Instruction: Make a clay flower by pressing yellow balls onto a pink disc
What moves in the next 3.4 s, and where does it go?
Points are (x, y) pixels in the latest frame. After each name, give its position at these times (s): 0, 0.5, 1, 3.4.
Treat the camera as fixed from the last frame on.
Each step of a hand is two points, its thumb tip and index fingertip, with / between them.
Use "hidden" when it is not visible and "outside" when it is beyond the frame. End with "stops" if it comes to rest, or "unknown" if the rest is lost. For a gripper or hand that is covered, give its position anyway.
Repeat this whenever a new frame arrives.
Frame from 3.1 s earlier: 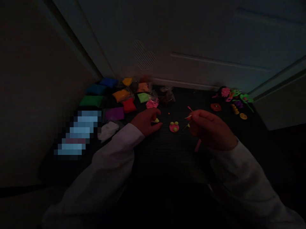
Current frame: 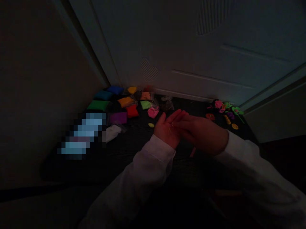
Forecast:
small yellow clay ball: (170, 127) (171, 126) (171, 126) (177, 134)
left hand: (165, 112)/(180, 111) (170, 113)/(175, 110) (164, 112)/(171, 110) (169, 115)/(187, 112)
right hand: (178, 130)/(173, 131) (177, 136)/(168, 131) (181, 139)/(171, 129) (180, 135)/(172, 107)

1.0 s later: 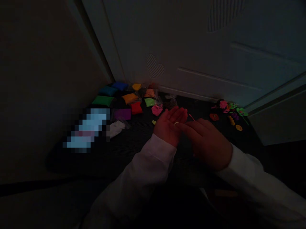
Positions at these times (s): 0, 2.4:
small yellow clay ball: (176, 123) (182, 131)
left hand: (169, 110)/(176, 108) (174, 113)/(192, 110)
right hand: (186, 137)/(176, 127) (187, 132)/(179, 104)

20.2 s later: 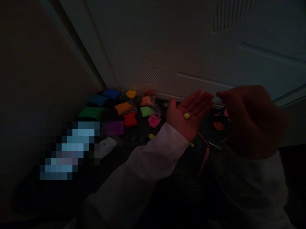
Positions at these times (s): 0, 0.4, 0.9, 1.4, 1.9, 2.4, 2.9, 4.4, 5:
small yellow clay ball: (187, 116) (188, 113) (220, 96) (219, 100) (218, 103) (225, 105) (236, 98) (174, 145) (174, 147)
left hand: (175, 97)/(202, 92) (171, 84)/(208, 81) (215, 90)/(223, 94) (222, 97)/(226, 103) (221, 96)/(221, 100) (210, 84)/(216, 93) (206, 78)/(211, 88) (175, 148)/(175, 143) (175, 150)/(175, 146)

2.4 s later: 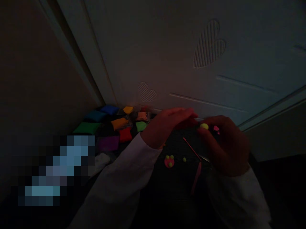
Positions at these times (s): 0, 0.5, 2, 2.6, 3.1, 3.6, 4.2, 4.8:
small yellow clay ball: (204, 127) (211, 122) (167, 161) stops
left hand: (191, 110)/(197, 116) (187, 106)/(193, 112) (168, 164)/(169, 159) (168, 166)/(169, 162) stops
right hand: (199, 132)/(201, 126) (209, 130)/(206, 115) (178, 167)/(176, 159) (176, 169)/(175, 159) (176, 168)/(175, 159) (176, 168)/(175, 159) (177, 168)/(174, 162) (175, 167)/(172, 163)

